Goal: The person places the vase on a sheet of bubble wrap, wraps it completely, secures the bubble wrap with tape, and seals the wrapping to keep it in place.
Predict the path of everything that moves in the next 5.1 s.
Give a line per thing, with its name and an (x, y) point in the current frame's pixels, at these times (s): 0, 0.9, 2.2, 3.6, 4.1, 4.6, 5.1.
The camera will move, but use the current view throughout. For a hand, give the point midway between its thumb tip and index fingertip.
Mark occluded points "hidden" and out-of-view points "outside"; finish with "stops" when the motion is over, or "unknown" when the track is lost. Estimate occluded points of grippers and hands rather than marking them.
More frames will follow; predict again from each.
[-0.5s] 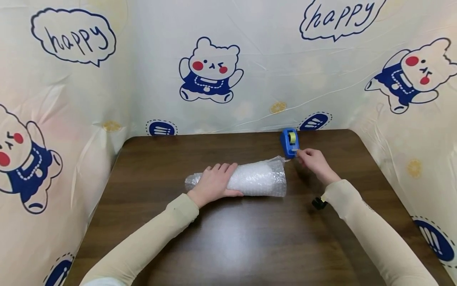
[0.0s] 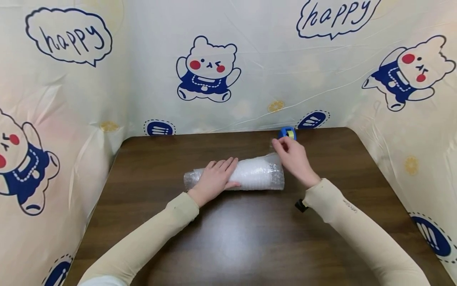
strip of clear tape: (272, 145) (237, 154) hidden hidden hidden hidden hidden
right hand: (268, 143) (235, 152) (230, 168) (231, 178) (233, 181) (236, 188) (252, 184)

